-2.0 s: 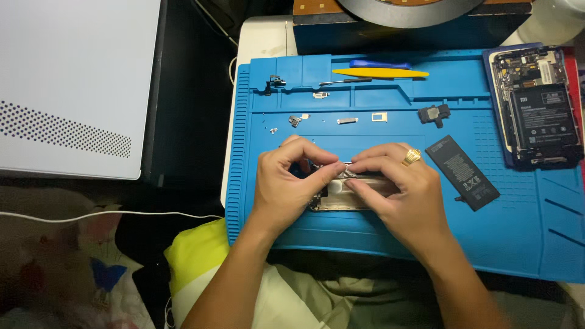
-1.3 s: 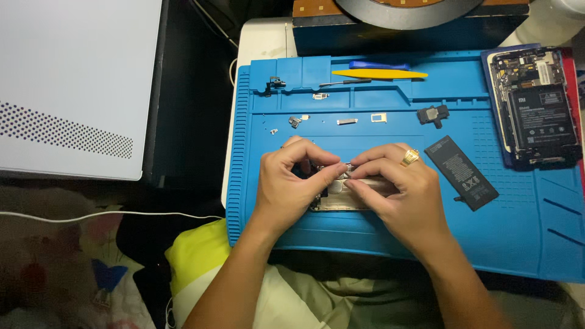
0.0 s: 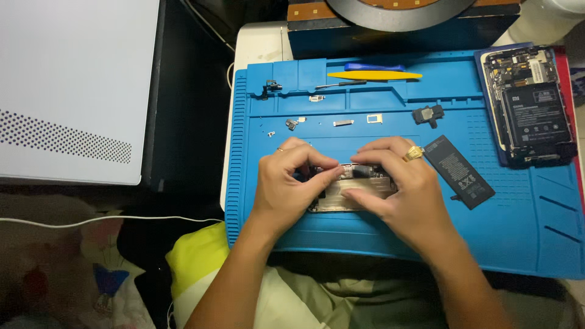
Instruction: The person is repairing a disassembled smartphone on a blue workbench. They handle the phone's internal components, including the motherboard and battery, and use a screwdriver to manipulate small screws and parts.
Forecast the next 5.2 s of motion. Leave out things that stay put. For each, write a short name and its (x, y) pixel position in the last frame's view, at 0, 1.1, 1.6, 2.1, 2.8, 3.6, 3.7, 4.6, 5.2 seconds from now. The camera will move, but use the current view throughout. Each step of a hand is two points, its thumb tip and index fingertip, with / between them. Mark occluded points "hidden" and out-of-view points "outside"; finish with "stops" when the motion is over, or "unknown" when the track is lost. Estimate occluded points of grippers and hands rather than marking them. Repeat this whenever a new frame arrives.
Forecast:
open silver phone housing: (352, 189) (350, 187) (348, 187) (349, 187) (349, 187) (349, 187) (349, 186) (366, 177) (371, 178)
small precision screwdriver: (342, 166) (305, 162) (307, 164) (310, 164) hidden hidden hidden hidden (271, 151)
left hand: (341, 169)/(335, 169) (304, 158)/(303, 155) (306, 161)/(304, 157) (309, 162)/(308, 160) (293, 151)/(287, 150) (297, 157)/(300, 146) (294, 160)/(301, 145) (283, 156)/(277, 149) (352, 182)/(353, 144)
right hand: (345, 189)/(354, 162) (363, 178)/(363, 152) (363, 177)/(364, 154) (361, 177)/(363, 153) (362, 177)/(362, 154) (359, 176)/(359, 156) (357, 179)/(358, 159) (360, 211)/(379, 163) (361, 202)/(397, 146)

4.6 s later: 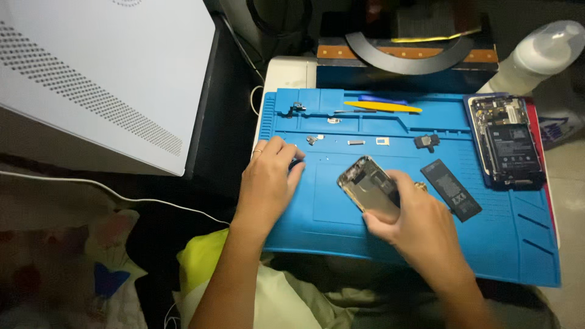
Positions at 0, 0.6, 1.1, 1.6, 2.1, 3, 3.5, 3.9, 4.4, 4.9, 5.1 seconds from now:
open silver phone housing: (373, 190) (380, 190) (375, 201) (381, 190) (378, 177) stops
small rectangular metal vibration motor: (356, 143) (356, 143) (359, 141) (359, 192) (360, 195) (360, 200) (358, 200) (358, 201) (363, 200) (359, 199) (365, 191)
left hand: (303, 167)/(298, 159) (362, 192)/(365, 160) (355, 146)/(351, 139) (356, 195)/(353, 190) (361, 202)/(354, 197) (337, 169)/(342, 163) (336, 171)/(341, 164) (355, 192)/(356, 187) (357, 193)/(349, 192) (348, 180)/(348, 176) (359, 189)/(358, 182)
right hand: (367, 219)/(384, 179) (368, 211)/(401, 165) (368, 248)/(379, 183) (368, 232)/(380, 189) (371, 218)/(378, 191) (361, 202)/(366, 199) (364, 202)/(370, 201) (363, 199)/(372, 199) (373, 193)/(374, 183) (363, 200)/(371, 197) (370, 196)/(375, 194)

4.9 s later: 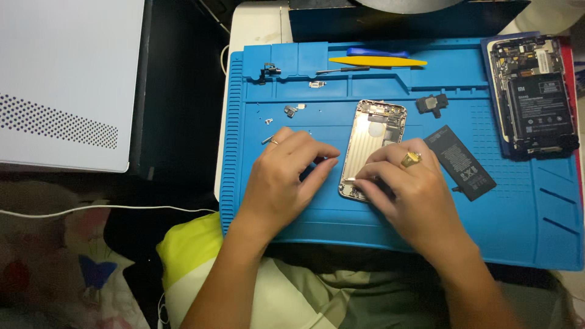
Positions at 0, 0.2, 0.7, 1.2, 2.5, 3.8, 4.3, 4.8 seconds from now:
left hand: (334, 161)/(334, 156) (347, 172)/(346, 164) (367, 194)/(378, 164) (371, 199)/(363, 187) (333, 175)/(345, 167) (293, 146)/(303, 136) (259, 137)/(261, 126) (260, 135)/(268, 119)
right hand: (355, 180)/(363, 177) (362, 176)/(369, 174) (362, 182)/(383, 175) (369, 187)/(371, 178) (362, 185)/(363, 177) (355, 186)/(354, 181) (362, 183)/(361, 171) (369, 157)/(361, 157)

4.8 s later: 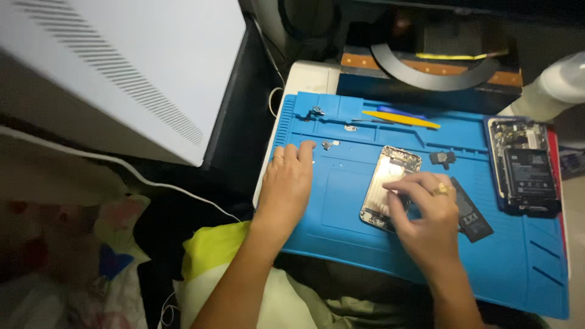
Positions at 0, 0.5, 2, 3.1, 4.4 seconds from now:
small precision screwdriver: hidden hidden (332, 165) (368, 186) (364, 197)
left hand: (301, 160)/(310, 148) (330, 175)/(350, 150) (331, 161)/(331, 160) (370, 182)/(367, 181) (366, 194)/(366, 194)
right hand: (390, 191)/(384, 189) (369, 191)/(366, 180) (399, 180)/(394, 177) (372, 190)/(377, 190) (382, 205)/(385, 203)

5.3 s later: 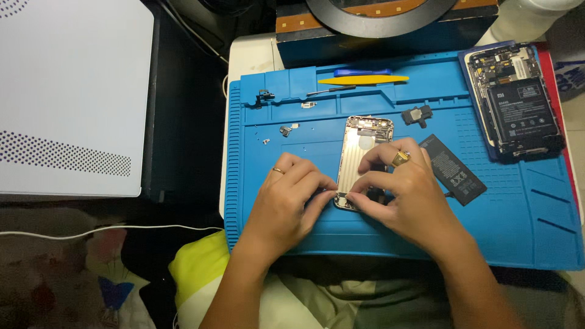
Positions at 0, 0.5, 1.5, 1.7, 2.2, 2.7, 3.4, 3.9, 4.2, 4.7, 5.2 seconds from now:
small precision screwdriver: (335, 193) (336, 195) (312, 209) (307, 212) (309, 206) (310, 207) (312, 208) (306, 209) (302, 209) hidden hidden
left hand: (334, 188)/(331, 190) (335, 187)/(335, 191) (344, 198)/(340, 196) (334, 198)/(344, 196) (336, 200)/(343, 196) (343, 198)/(344, 194) (340, 197)/(346, 187) (329, 194)/(335, 188) (329, 196)/(334, 188) (333, 192)/(338, 193) (341, 193)/(339, 196)

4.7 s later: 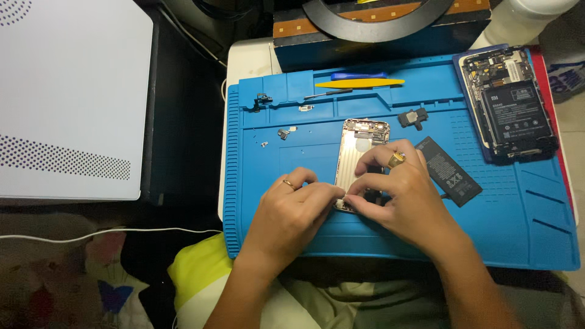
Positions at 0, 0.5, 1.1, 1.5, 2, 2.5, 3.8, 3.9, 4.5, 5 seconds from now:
small precision screwdriver: hidden hidden hidden hidden hidden (326, 167) (341, 180) stops
left hand: (331, 193)/(336, 195) (339, 195)/(337, 198) (341, 200)/(351, 192) (287, 149)/(292, 143) (297, 147)/(300, 137) (321, 165)/(319, 155) (338, 176)/(340, 167) stops
right hand: (346, 200)/(355, 199) (345, 198)/(355, 199) (347, 198)/(353, 196) (347, 202)/(354, 197) (349, 186)/(354, 189) (350, 181)/(352, 170) (348, 183)/(353, 187) stops

